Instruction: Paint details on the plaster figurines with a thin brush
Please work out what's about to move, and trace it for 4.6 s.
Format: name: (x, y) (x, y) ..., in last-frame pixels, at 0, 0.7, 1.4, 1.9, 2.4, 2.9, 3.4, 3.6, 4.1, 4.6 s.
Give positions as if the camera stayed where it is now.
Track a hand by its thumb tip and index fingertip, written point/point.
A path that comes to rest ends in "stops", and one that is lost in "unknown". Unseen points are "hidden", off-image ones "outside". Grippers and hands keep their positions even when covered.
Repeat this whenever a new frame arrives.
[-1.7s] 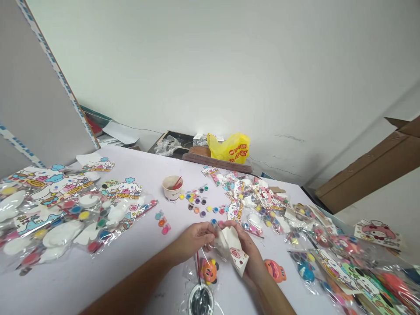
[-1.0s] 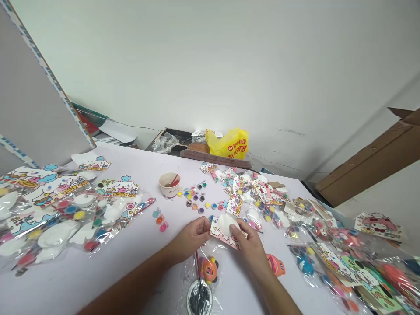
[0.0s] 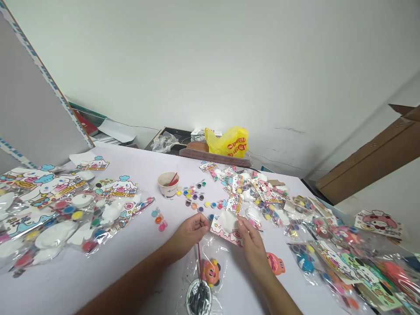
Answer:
clear bag with orange painted figurine and header card: (214, 258) (213, 260) (214, 262) (213, 263) (213, 264) (213, 264) (214, 252) (215, 252) (229, 230) (317, 222)
left hand: (211, 226)/(206, 230) (213, 230)/(206, 229) (208, 229)/(206, 220) (207, 230)/(207, 221) (209, 226)/(207, 221) (214, 234)/(211, 222) (211, 226)/(206, 217) (210, 227)/(206, 217) (202, 224)/(204, 217) (205, 227)/(204, 220)
right hand: (237, 220)/(230, 220) (231, 224)/(222, 220) (231, 223)/(220, 222) (225, 227)/(216, 229) (219, 235)/(217, 239) (219, 236)/(215, 236) (220, 236)/(228, 251) (221, 234)/(230, 251) (239, 224)/(241, 243) (326, 219)/(332, 233)

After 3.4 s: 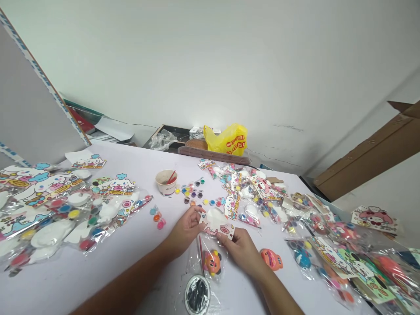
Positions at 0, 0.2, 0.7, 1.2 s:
clear bag with orange painted figurine and header card: (213, 249) (213, 249) (227, 228) (315, 219)
left hand: (209, 224)/(205, 215) (209, 224)/(205, 215) (201, 222)/(202, 215) (203, 224)/(203, 217)
right hand: (218, 233)/(226, 248) (219, 232)/(228, 248) (237, 222)/(239, 240) (324, 216)/(329, 229)

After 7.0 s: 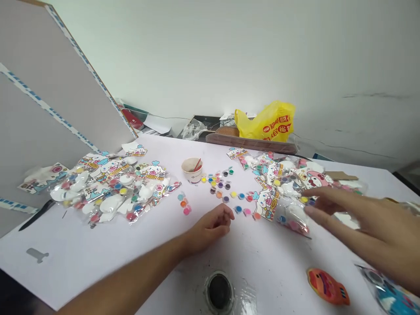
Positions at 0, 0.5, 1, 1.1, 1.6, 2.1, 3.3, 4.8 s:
paper cup: (192, 170) (191, 170) (204, 185) (210, 198) (227, 234) (226, 235) (227, 235) (224, 225)
thin red paintbrush: (197, 164) (196, 166) (208, 186) (215, 200) (226, 228) hidden hidden (243, 211)
left hand: (233, 231)/(235, 222) (194, 174)/(185, 154) (210, 194)/(199, 168) (217, 210)/(205, 179) (224, 241)/(231, 214) (223, 240)/(234, 218) (224, 241)/(232, 219) (226, 240)/(222, 209)
right hand: (317, 212)/(312, 198) (312, 215)/(299, 197) (284, 220)/(276, 208) (264, 225)/(256, 222) (245, 228)/(241, 235) (239, 231)/(238, 234) (239, 231)/(237, 239) (255, 202)/(270, 220)

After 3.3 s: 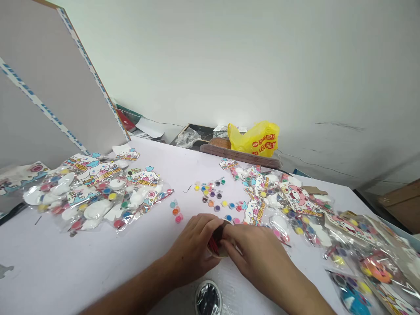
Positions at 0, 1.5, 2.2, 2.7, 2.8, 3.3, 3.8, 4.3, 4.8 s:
paper cup: (219, 242) (216, 233) (214, 229) (183, 176) (179, 172) (181, 166) stops
thin red paintbrush: hidden (234, 220) (249, 196) (245, 225) (239, 232) (251, 234) (246, 232) (243, 230) (241, 233)
strip of blue, orange and pink paint pots: (176, 212) (176, 212) (176, 212) (176, 212) (176, 212) (176, 212) (176, 212) (175, 212) (187, 211)
left hand: (216, 249)/(225, 226) (217, 248)/(216, 217) (216, 244)/(213, 214) (189, 182)/(181, 167) (186, 174)/(178, 162) (187, 170)/(181, 159) (175, 197)/(183, 192) (166, 216)/(187, 200) (182, 213)/(192, 199)
right hand: (230, 238)/(228, 247) (246, 211)/(258, 228) (263, 190)/(266, 203) (258, 227)/(258, 244) (252, 229)/(251, 244) (262, 227)/(258, 243) (258, 227)/(258, 247) (255, 227)/(256, 245) (253, 229)/(255, 246)

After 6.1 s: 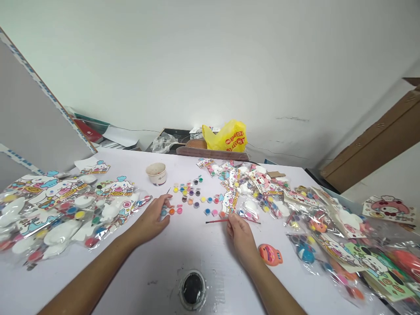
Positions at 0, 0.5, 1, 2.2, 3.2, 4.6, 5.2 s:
thin red paintbrush: (220, 221) (214, 216) (206, 211) (186, 212) (183, 216) stops
left hand: (168, 214)/(173, 199) (167, 216)/(173, 199) (166, 217)/(174, 200) (166, 215)/(174, 203) (166, 216)/(174, 202) (53, 250)/(47, 231) (62, 240)/(50, 226)
right hand: (229, 212)/(232, 229) (223, 212)/(225, 224) (214, 212)/(216, 217) (194, 211)/(196, 217) (190, 218)/(192, 222) (215, 221)/(215, 222) (216, 221)/(217, 220)

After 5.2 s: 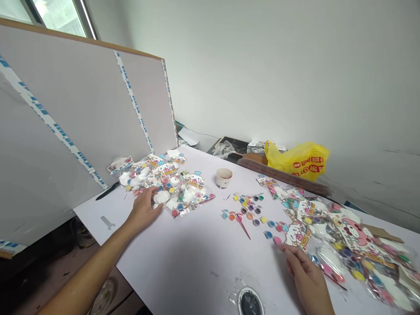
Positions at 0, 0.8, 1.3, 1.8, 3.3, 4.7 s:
bagged white figurine with pink header card: (150, 197) (150, 197) (150, 197) (150, 197) (145, 211) (276, 245)
left hand: (162, 202)/(158, 190) (162, 204)/(158, 192) (159, 200)/(158, 190) (146, 207)/(145, 198) (134, 226)/(140, 203) (253, 257)/(267, 229)

